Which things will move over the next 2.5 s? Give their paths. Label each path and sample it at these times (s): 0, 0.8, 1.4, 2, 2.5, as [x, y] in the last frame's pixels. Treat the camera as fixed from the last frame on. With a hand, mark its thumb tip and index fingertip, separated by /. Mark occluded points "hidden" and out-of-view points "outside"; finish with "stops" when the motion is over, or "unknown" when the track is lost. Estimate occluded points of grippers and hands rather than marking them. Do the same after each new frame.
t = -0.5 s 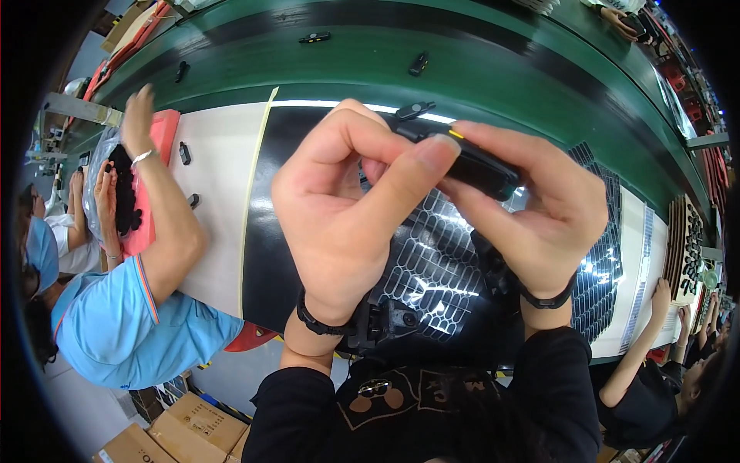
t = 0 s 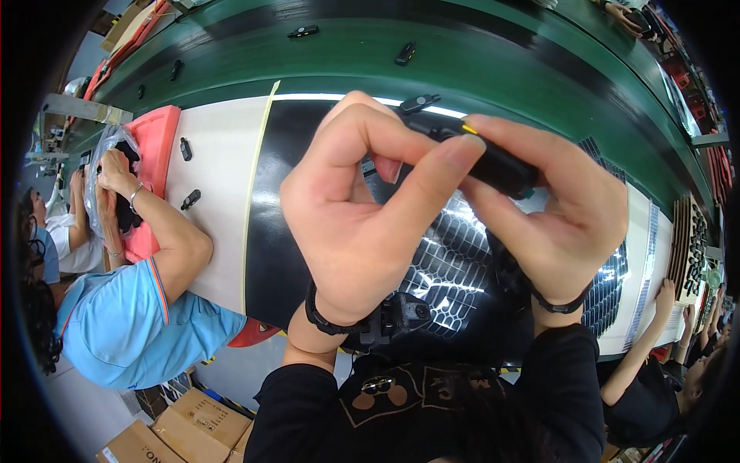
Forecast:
black plastic device with yellow mark: [488, 159] hidden hidden [496, 115] hidden
clear sticker backing sheet: [449, 266] [449, 266] [464, 274] [432, 338] [315, 364]
black plastic device with yellow mark: hidden [498, 213] [498, 213] [456, 251] [478, 199]
left hand: [450, 151]/[424, 166] [420, 106]/[428, 111] [428, 335]/[444, 282] [410, 353]/[417, 338] [310, 326]/[311, 323]
right hand: [474, 180]/[484, 128] [516, 96]/[492, 86] [476, 171]/[470, 148] [458, 260]/[455, 238] [460, 173]/[455, 157]

